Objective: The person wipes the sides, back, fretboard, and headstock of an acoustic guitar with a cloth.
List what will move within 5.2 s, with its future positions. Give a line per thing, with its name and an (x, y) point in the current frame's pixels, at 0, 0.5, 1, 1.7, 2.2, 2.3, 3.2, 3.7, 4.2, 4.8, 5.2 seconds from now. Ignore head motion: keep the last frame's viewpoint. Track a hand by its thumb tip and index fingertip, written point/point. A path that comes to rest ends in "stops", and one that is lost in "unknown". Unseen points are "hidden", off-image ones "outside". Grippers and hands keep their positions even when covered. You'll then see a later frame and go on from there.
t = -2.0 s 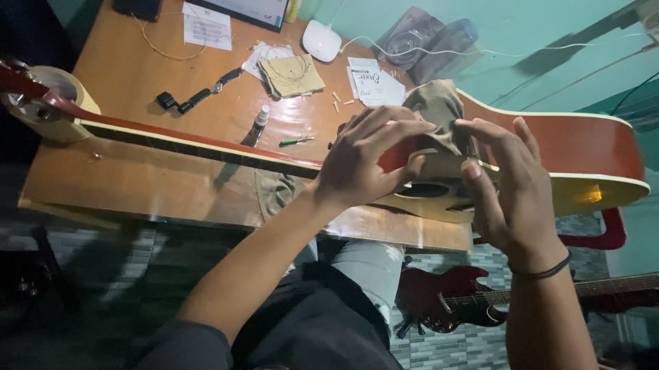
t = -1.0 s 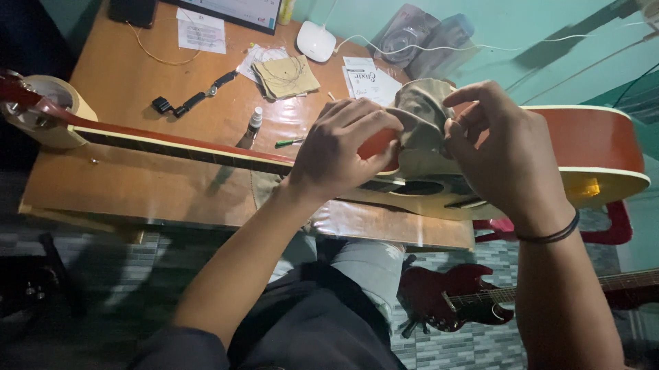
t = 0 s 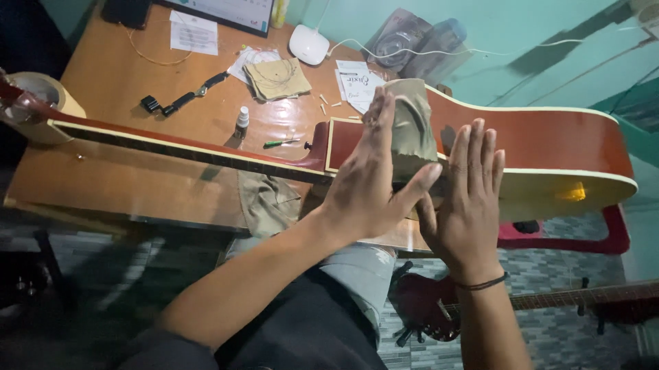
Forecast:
beige wiping cloth: (410, 125) (401, 101) (375, 105) (357, 148) (339, 129) (337, 138) (339, 147) (363, 147) (376, 136) (327, 206) (254, 250)
acoustic guitar: (441, 164) (434, 159) (411, 155) (401, 155) (400, 153) (399, 152) (404, 153) (402, 150) (414, 152) (397, 154) (397, 154)
left hand: (435, 169)/(387, 95) (442, 125)/(376, 72) (412, 136)/(407, 150) (390, 242)/(361, 163) (379, 208)/(344, 159) (379, 222)/(344, 162) (368, 223)/(351, 150) (373, 221)/(373, 157) (421, 211)/(389, 98) (343, 218)/(346, 221) (262, 262)/(232, 276)
right hand: (416, 187)/(464, 132) (405, 195)/(454, 135) (403, 199)/(451, 136) (412, 205)/(452, 138) (411, 210)/(451, 138) (412, 208)/(452, 138) (410, 208)/(455, 139) (408, 209)/(455, 139) (411, 216)/(457, 142) (404, 238)/(416, 210) (281, 266)/(269, 225)

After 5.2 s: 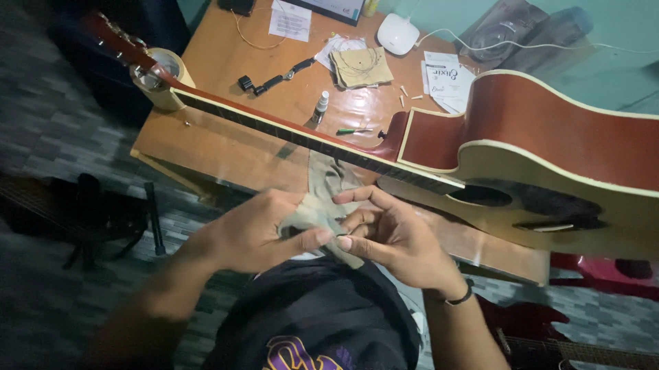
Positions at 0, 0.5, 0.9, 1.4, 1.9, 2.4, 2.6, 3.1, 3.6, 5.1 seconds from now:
beige wiping cloth: (319, 221) (356, 58) (339, 139) (388, 137) (387, 139) (391, 138) (384, 138) (362, 138) (362, 150) (355, 130)
acoustic guitar: (488, 148) (488, 148) (488, 148) (486, 165) (484, 178) (489, 155) (487, 153) (487, 150) stops
left hand: (326, 233)/(297, 241) (349, 78)/(354, 71) (294, 161)/(303, 147) (299, 170)/(288, 118) (303, 163)/(289, 115) (299, 159)/(292, 110) (298, 160)/(293, 110) (296, 158)/(293, 111) (352, 153)/(349, 138) (332, 143)/(331, 134)
right hand: (342, 242)/(336, 201) (386, 96)/(373, 66) (359, 175)/(351, 144) (298, 179)/(357, 129) (292, 163)/(361, 105) (303, 178)/(356, 122) (329, 188)/(352, 135) (346, 182)/(351, 139) (376, 158)/(369, 147) (378, 160)/(369, 143)

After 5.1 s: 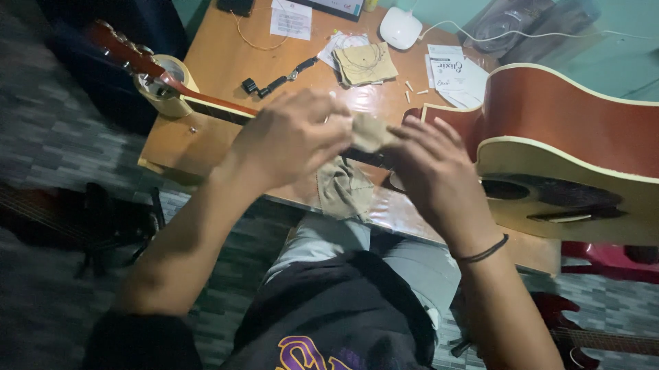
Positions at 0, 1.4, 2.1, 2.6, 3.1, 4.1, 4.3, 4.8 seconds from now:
beige wiping cloth: (369, 133) (236, 118) (212, 113) (195, 109) (175, 98) (150, 93) (152, 83) (321, 133)
acoustic guitar: (509, 144) (439, 155) (445, 158) (447, 159) (434, 162) (462, 161) (459, 161) (498, 144)
left hand: (346, 147)/(344, 137) (169, 86)/(194, 104) (170, 84)/(188, 98) (169, 88)/(196, 105) (179, 94)/(197, 108) (201, 114)/(209, 117) (191, 100)/(201, 113) (183, 101)/(199, 109)
right hand: (393, 161)/(383, 145) (246, 164)/(235, 107) (201, 154)/(183, 92) (205, 152)/(194, 91) (209, 145)/(185, 97) (178, 143)/(153, 79) (187, 139)/(163, 80) (345, 176)/(334, 135)

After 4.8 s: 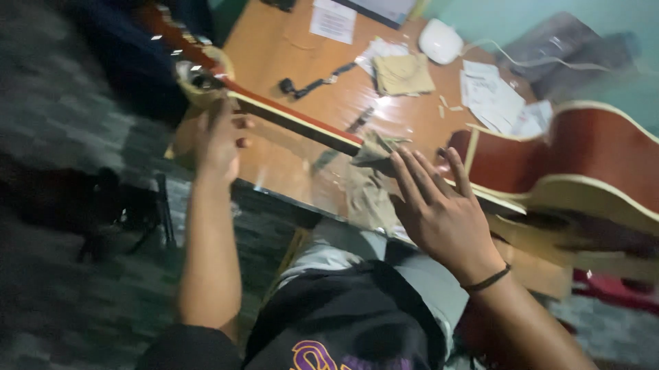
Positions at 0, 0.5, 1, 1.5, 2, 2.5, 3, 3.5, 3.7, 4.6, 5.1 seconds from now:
beige wiping cloth: (377, 150) (399, 158) (501, 203) (450, 182) (468, 200) (467, 201) (478, 161) (489, 156) (491, 128) (474, 124) (487, 135)
acoustic guitar: (561, 183) (569, 183) (569, 183) (575, 184) (577, 183) (578, 181) (574, 181) (572, 181) (577, 181) (575, 183) (569, 180)
left hand: (225, 96)/(238, 105) (362, 145)/(352, 118) (400, 160)/(402, 143) (418, 167)/(414, 151) (443, 184)/(425, 155) (435, 179)/(431, 148) (417, 185)/(415, 143) (414, 176)/(413, 135) stops
right hand: (394, 196)/(392, 154) (407, 180)/(399, 154) (499, 237)/(487, 213) (453, 203)/(454, 181) (474, 206)/(478, 198) (474, 209)/(481, 197) (425, 198)/(472, 171) (429, 185)/(481, 160) (453, 151)/(481, 134) (446, 148)/(469, 128) (439, 163)/(469, 142)

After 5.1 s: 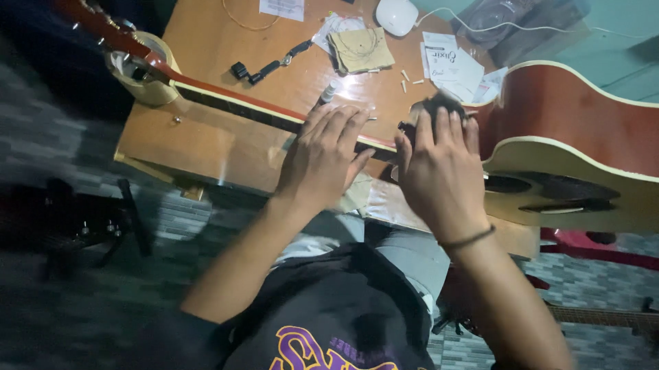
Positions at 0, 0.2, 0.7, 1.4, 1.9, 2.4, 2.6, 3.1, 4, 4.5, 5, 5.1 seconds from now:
beige wiping cloth: (440, 107) (439, 127) (645, 136) outside outside outside outside outside outside outside outside outside
acoustic guitar: (519, 144) (527, 144) (526, 141) (543, 146) (580, 155) (592, 158) (571, 158) (561, 164) outside (656, 184) (649, 184) (655, 185)
left hand: (374, 155)/(368, 112) (376, 156)/(370, 112) (373, 151)/(372, 112) (431, 172)/(430, 92) (583, 170)/(625, 45) (604, 177)/outside (618, 192)/outside outside outside outside outside outside
right hand: (396, 139)/(424, 115) (412, 163)/(424, 137) (646, 157)/(627, 148) (597, 168)/(605, 144) (647, 192)/outside outside (655, 184)/outside outside outside outside outside outside

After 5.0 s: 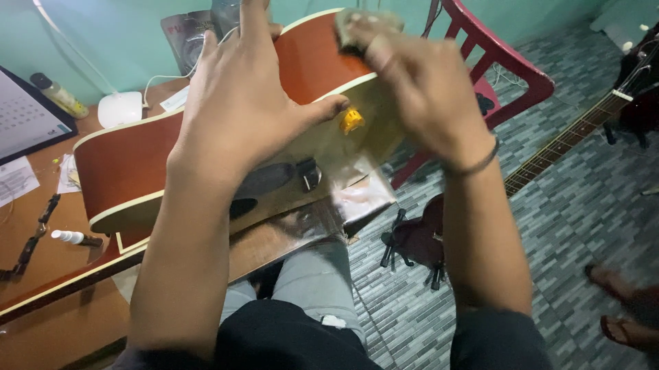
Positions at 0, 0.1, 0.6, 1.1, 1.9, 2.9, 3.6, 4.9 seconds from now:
beige wiping cloth: (366, 29) (368, 43) (393, 28) (413, 137) hidden hidden (429, 110) (217, 114)
acoustic guitar: (206, 183) (206, 182) (211, 182) (224, 177) (223, 178) (224, 182) (218, 188) (166, 198)
left hand: (343, 102)/outside (347, 103)/outside (343, 100)/outside (344, 96)/(280, 20) (342, 101)/(276, 16) (341, 96)/(283, 31) (343, 96)/(279, 23) (186, 209)/(90, 122)
right hand: (380, 51)/(350, 32) (391, 87)/(364, 49) (438, 35)/(381, 30) (437, 146)/(415, 131) (442, 55)/(384, 75) (411, 155)/(388, 141) (452, 136)/(427, 101) (168, 195)/(195, 135)

